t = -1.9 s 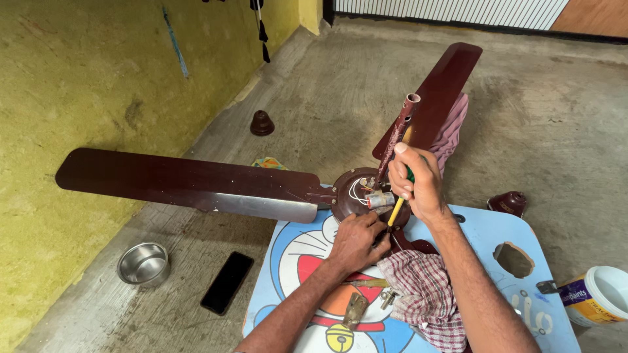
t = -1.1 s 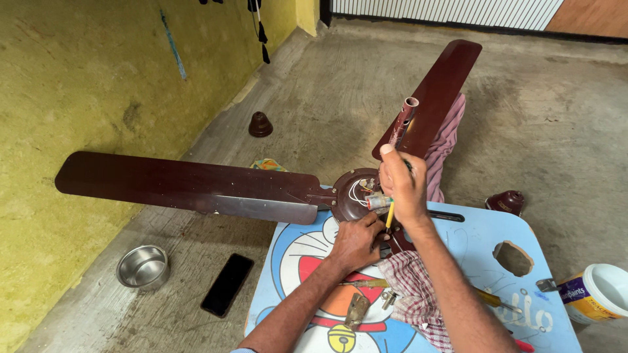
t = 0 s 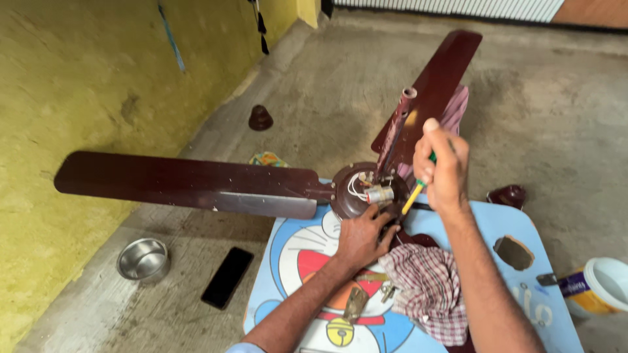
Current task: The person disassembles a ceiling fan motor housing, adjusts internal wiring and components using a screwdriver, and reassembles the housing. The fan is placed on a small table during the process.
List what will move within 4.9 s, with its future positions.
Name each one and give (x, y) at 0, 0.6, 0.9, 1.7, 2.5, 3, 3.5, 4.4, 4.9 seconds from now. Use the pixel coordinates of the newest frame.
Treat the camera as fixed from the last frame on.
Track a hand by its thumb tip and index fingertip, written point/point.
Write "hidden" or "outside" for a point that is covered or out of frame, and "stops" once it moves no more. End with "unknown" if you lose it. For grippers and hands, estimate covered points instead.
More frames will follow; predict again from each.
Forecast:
right hand: (433, 125)/(432, 155) (419, 141)/(426, 164) (421, 152)/(432, 169) (424, 148)/(441, 155) (423, 153)/(442, 162) (444, 154)/(456, 178) (418, 148)/(435, 171) (417, 135)/(426, 163) (428, 132)/(434, 158)

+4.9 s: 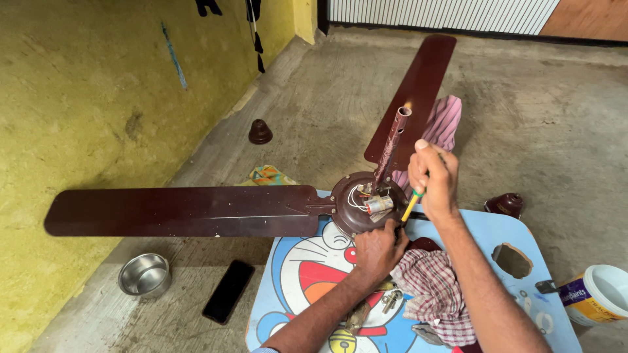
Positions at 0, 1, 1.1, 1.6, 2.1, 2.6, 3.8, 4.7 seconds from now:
green and yellow screwdriver: (416, 195) (466, 181) (480, 184) (499, 232) (483, 207) (473, 247) (432, 257) (425, 272)
red and white checkered cloth: (434, 292) (434, 292) (434, 292) (452, 242) (432, 216) (424, 246) (416, 233) (392, 253)
left hand: (404, 231)/(393, 229) (410, 251)/(410, 234) (409, 254)/(410, 233) (411, 256)/(415, 232) (406, 263)/(413, 231) (404, 253)/(408, 226) (378, 263)/(380, 240) (356, 273)/(356, 232)
right hand: (423, 144)/(429, 170) (447, 129)/(459, 149) (442, 142)/(449, 158) (443, 239)/(438, 229) (450, 195)/(454, 184) (435, 239)/(430, 229) (376, 264)/(382, 248) (396, 227)/(397, 223)

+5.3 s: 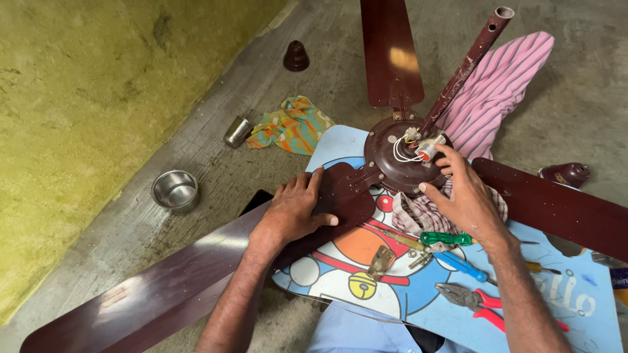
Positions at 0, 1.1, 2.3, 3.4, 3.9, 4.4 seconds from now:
maroon ceiling fan: (406, 155) (433, 237) (502, 267) (459, 314) (458, 293) (471, 238)
maroon bell-shaped fan canopy: (295, 56) (295, 56) (295, 56) (315, 116) (363, 137) (437, 163)
left hand: (336, 226)/(317, 168) (309, 144)/(303, 106) (309, 181)/(301, 138) (308, 108)/(309, 95) (341, 132)/(353, 110) (378, 127)/(396, 99)
right hand: (422, 188)/(439, 143) (464, 215)/(469, 213) (562, 282)/(569, 275) (509, 287)/(512, 281) (507, 287)/(514, 283) (484, 209)/(485, 209)

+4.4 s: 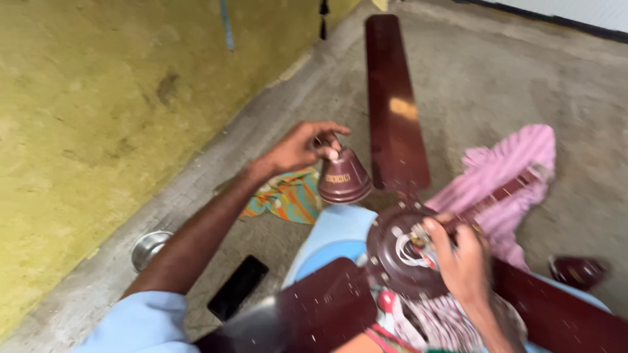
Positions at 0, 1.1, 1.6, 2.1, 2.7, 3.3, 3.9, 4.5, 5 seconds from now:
maroon ceiling fan: (414, 250) (423, 193) (423, 193) (423, 193) (423, 193) (423, 193) (423, 193) (407, 190) (398, 190)
maroon bell-shaped fan canopy: (343, 176) (416, 55) (425, 105) (431, 102) (433, 101) (442, 97) (433, 102) (419, 97) (422, 109)
left hand: (336, 157)/(350, 133) (406, 11)/outside (436, 72)/(463, 34) (434, 76)/(456, 37) (441, 72)/(454, 43) (443, 66)/(457, 46) (401, 81)/(411, 68) (410, 130)/(418, 130) (410, 133)/(417, 139)
right hand: (432, 226)/(435, 226) (471, 99)/(469, 87) (430, 134)/(457, 97) (419, 113)/(445, 64) (429, 110)/(454, 61) (436, 104)/(466, 52) (433, 96)/(452, 64) (421, 96)/(430, 57) (436, 113)/(415, 73)

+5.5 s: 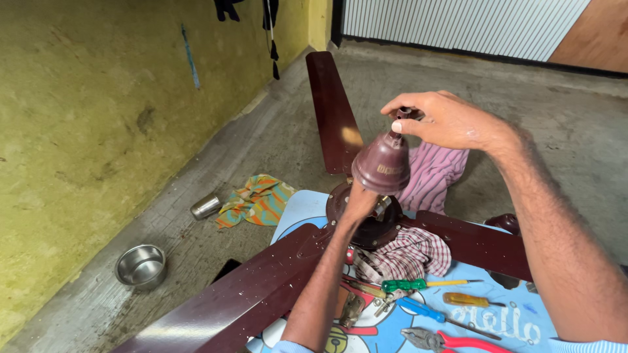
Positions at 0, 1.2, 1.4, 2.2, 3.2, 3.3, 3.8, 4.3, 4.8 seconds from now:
maroon bell-shaped fan canopy: (383, 164) (375, 180) (372, 178) (383, 157) (471, 72) (461, 109) (433, 269) (429, 277) (429, 277)
left hand: (385, 174)/(387, 166) (358, 194)/(360, 182) (355, 193)/(357, 178) (364, 192)/(364, 179) (379, 187)/(372, 181) (377, 187)/(369, 181) (365, 189)/(371, 179) (367, 202)/(363, 180) (370, 202)/(367, 186)
right hand: (396, 129)/(385, 111) (376, 154)/(412, 96) (364, 181)/(403, 126) (370, 171)/(398, 141) (465, 96)/(495, 61) (465, 127)/(480, 91) (433, 297)/(442, 244) (466, 254)/(465, 225) (385, 213)/(388, 201)

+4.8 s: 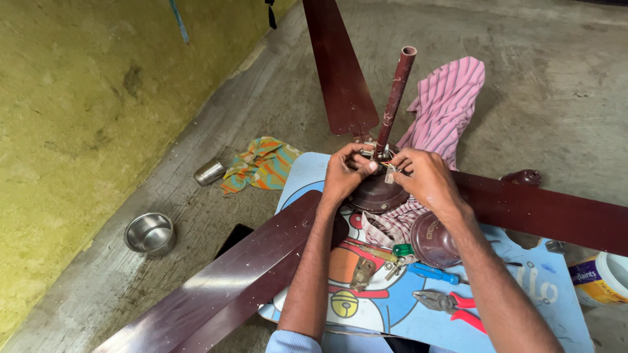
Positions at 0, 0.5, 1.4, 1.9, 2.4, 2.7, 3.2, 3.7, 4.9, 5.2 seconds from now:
maroon ceiling fan: (377, 182) (377, 183) (371, 174) stops
left hand: (376, 166)/(372, 148) (376, 167)/(373, 151) (391, 178)/(387, 170) (392, 176)/(384, 171) (385, 175)/(386, 164) (384, 175)/(386, 164) (387, 173)/(386, 167) stops
right hand: (392, 176)/(395, 163) (392, 181)/(391, 172) (398, 167)/(393, 161) (395, 169)/(391, 158) (400, 169)/(393, 154) (396, 169)/(394, 151) (394, 176)/(392, 152) (401, 170)/(400, 145) (402, 174)/(396, 148) (405, 177)/(398, 147)

